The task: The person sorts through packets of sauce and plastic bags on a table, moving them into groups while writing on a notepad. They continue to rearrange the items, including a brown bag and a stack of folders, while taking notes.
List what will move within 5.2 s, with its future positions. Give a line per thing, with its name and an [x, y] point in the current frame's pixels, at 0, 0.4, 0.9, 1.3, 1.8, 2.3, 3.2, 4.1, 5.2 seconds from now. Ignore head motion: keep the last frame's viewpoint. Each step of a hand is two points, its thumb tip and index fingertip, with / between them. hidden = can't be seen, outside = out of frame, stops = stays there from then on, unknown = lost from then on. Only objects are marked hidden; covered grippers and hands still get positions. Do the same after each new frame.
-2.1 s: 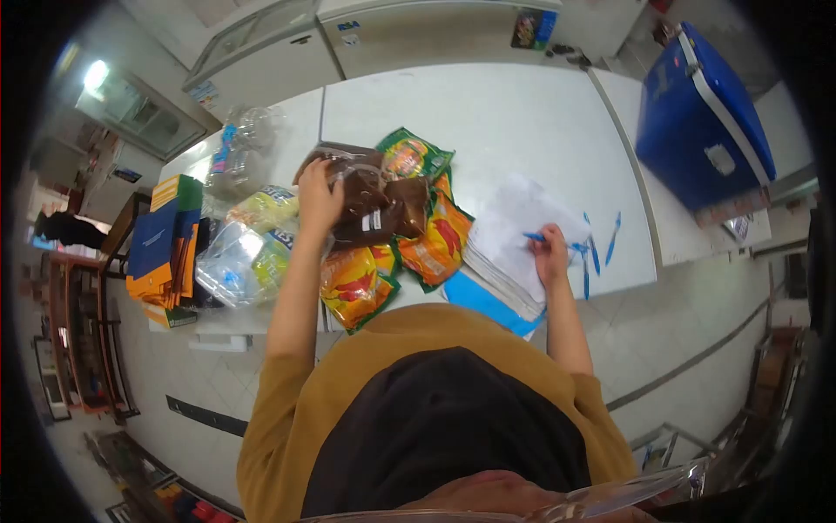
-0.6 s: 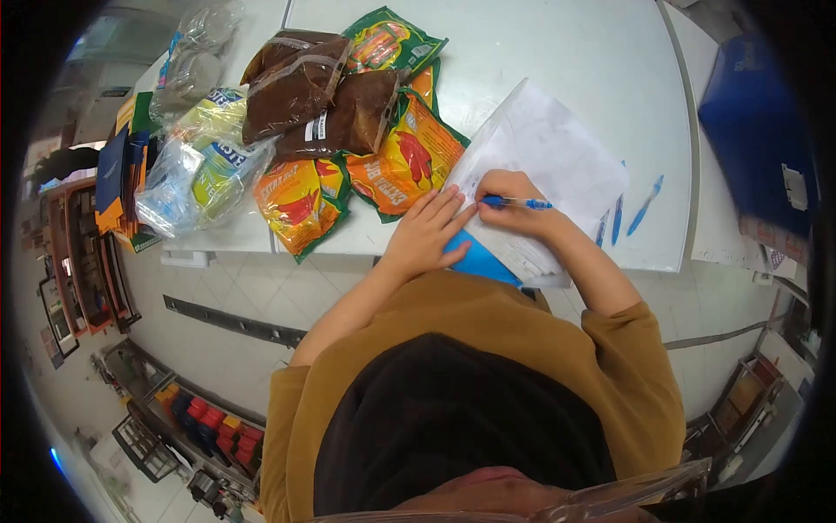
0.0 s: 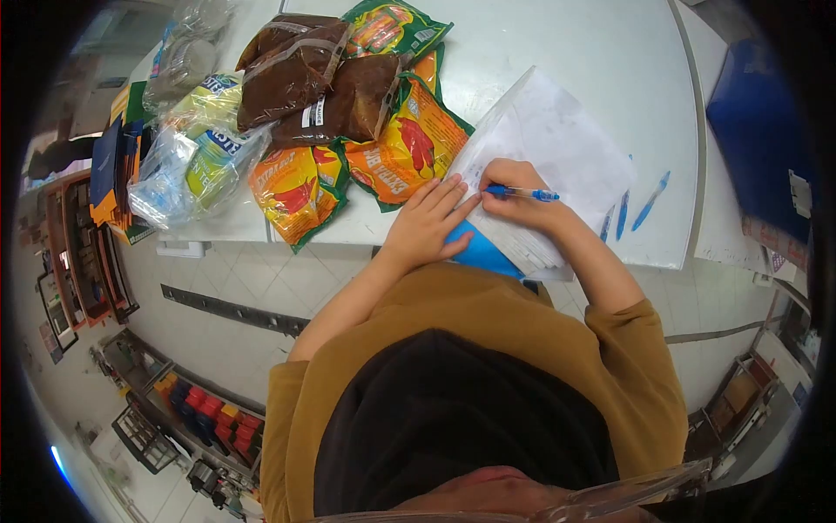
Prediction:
blue ballpoint pen: [521, 192] [522, 190] [523, 190] [526, 189] [525, 194] [533, 195] [531, 188] [570, 151] [565, 147]
clear pack of plastic bags with blue label: [163, 180] [163, 180] [163, 180] [163, 180] [163, 180] [163, 180] [163, 180] [160, 189] [245, 131]
right hand: [486, 198]/[488, 190] [487, 196]/[491, 189] [487, 195]/[492, 187] [487, 193]/[492, 185] [489, 192]/[494, 185] [494, 186]/[498, 181] [492, 185]/[498, 178] [524, 150]/[530, 144] [529, 141]/[533, 137]

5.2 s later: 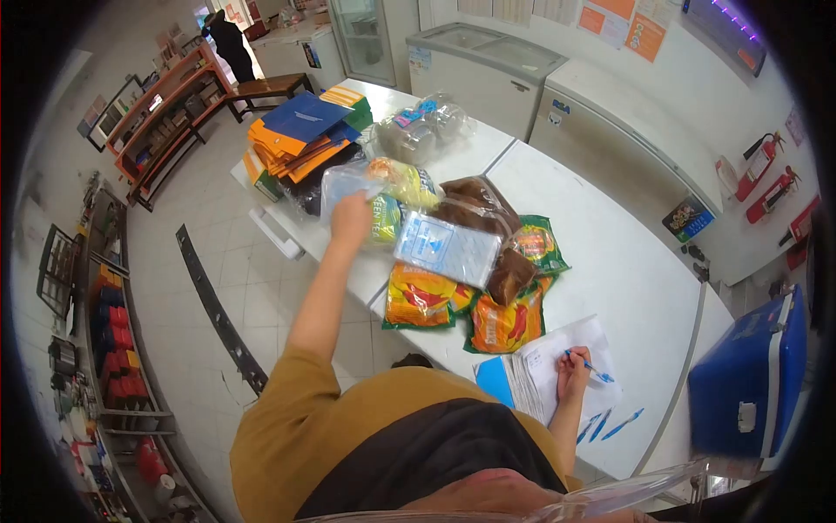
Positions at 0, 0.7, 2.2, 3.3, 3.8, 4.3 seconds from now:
blue ballpoint pen: [589, 366] [578, 370] [553, 380] stops
small clear pack of plastic bags: [347, 191] [462, 265] stops
left hand: [366, 202]/[367, 197] [503, 392]/[524, 371] unknown
right hand: [571, 355]/[574, 353] [553, 355]/[558, 353] [532, 375]/[539, 372] stops

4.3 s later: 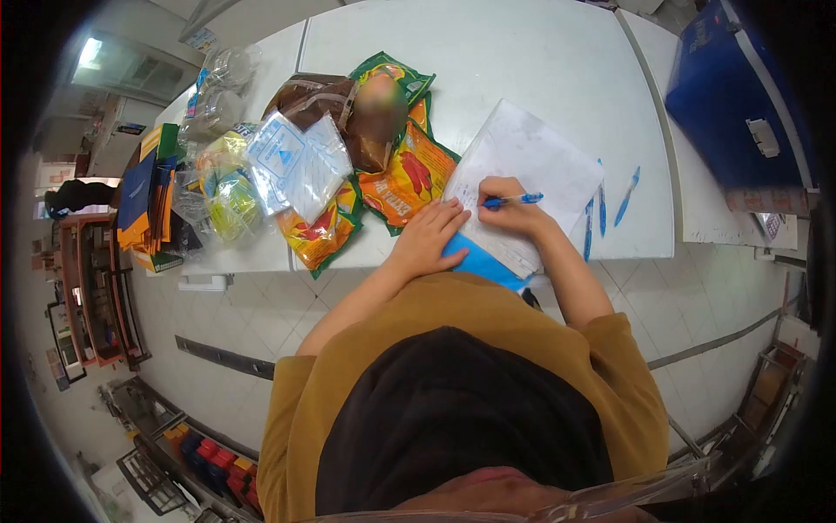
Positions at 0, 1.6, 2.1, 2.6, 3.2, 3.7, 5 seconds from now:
blue ballpoint pen: [512, 200] [509, 202] [510, 203] [513, 202] [512, 204] [510, 202] [542, 170]
lime green refill pouch: [232, 207] [232, 207] [232, 207] [232, 207] [232, 207] [232, 207] [246, 191]
right hand: [481, 212]/[486, 203] [482, 209]/[486, 203] [483, 207]/[488, 202] [483, 205]/[489, 200] [483, 206]/[488, 199] [483, 205]/[489, 198] [498, 162]/[509, 165]

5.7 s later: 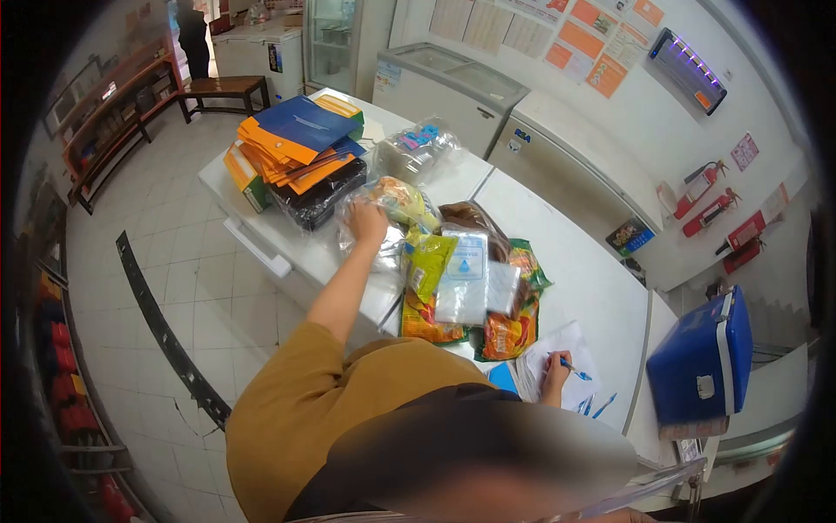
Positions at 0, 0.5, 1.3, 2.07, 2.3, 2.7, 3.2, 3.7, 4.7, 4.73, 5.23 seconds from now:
blue ballpoint pen: [575, 370] [573, 370] [574, 372] [562, 379] [557, 383] stops
pale yellow and blue pouch: [398, 203] [422, 224] [406, 219] stops
clear bag of transparent lids: [372, 245] [372, 245] [382, 241] [390, 249] [393, 250] [383, 247] stops
left hand: [386, 209]/[373, 199] [430, 239]/[431, 239] [363, 224]/[361, 218] [369, 256]/[360, 227] [371, 260]/[360, 230] [362, 260]/[351, 232] [374, 262]/[353, 244] stops
right hand: [553, 351]/[555, 356] [554, 350]/[555, 356] [553, 352]/[555, 357] [540, 370]/[543, 371] [535, 378]/[538, 377] [536, 378]/[538, 377] stops

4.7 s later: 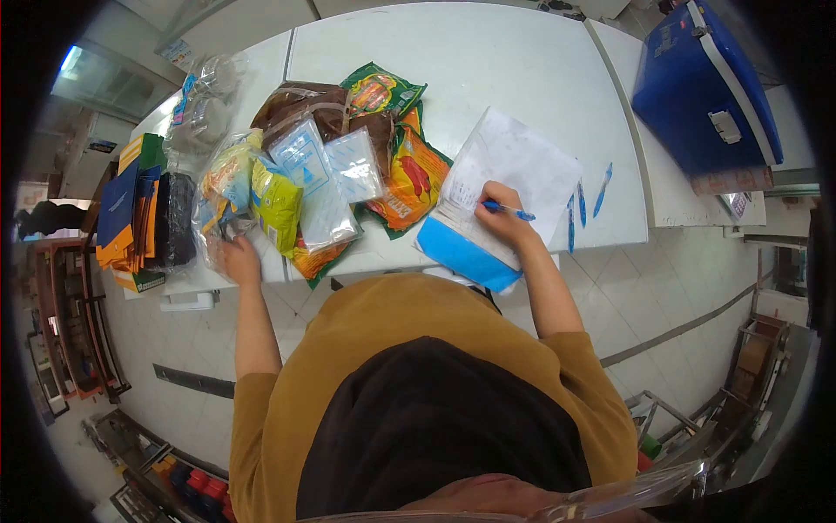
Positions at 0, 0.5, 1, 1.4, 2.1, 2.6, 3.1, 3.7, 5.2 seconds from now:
clear bag of transparent lids: [225, 226] [225, 226] [224, 225] [225, 225] [224, 225] [225, 226] [225, 227] [225, 227] [230, 244]
left hand: [237, 234]/[222, 241] [238, 235]/[220, 239] [237, 235]/[222, 241] [238, 235]/[223, 241] [238, 234]/[225, 242] [238, 235]/[222, 241] [237, 236]/[213, 238] [246, 237]/[223, 235] [451, 251]/[461, 219]

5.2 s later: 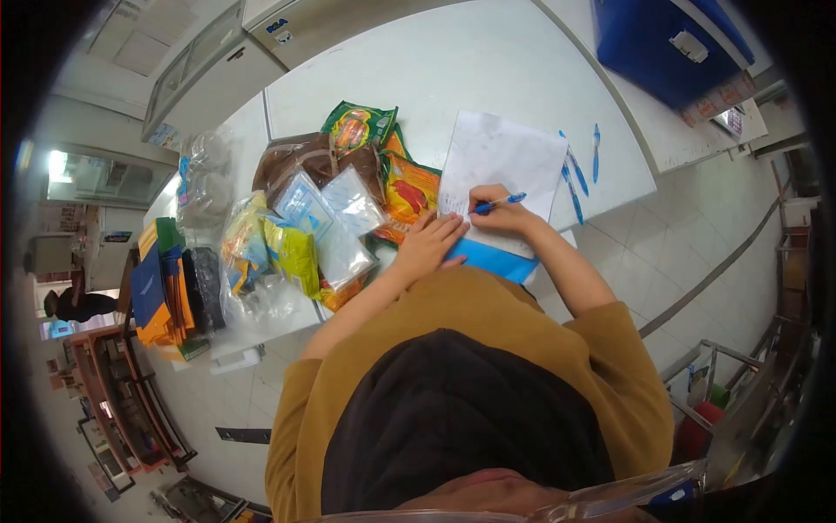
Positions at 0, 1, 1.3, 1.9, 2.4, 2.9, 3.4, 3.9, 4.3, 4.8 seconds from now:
blue ballpoint pen: [499, 203] [497, 206] [496, 205] [495, 207] [499, 204] [498, 203] [524, 177] [525, 170] [525, 172] [507, 182]
right hand: [472, 219]/[477, 211] [472, 218]/[477, 208] [472, 216]/[477, 208] [471, 214]/[478, 206] [472, 209]/[478, 205] [473, 209]/[478, 203] [485, 187]/[492, 184] [493, 171]/[499, 168] [494, 169]/[499, 168] [475, 191]/[480, 184]

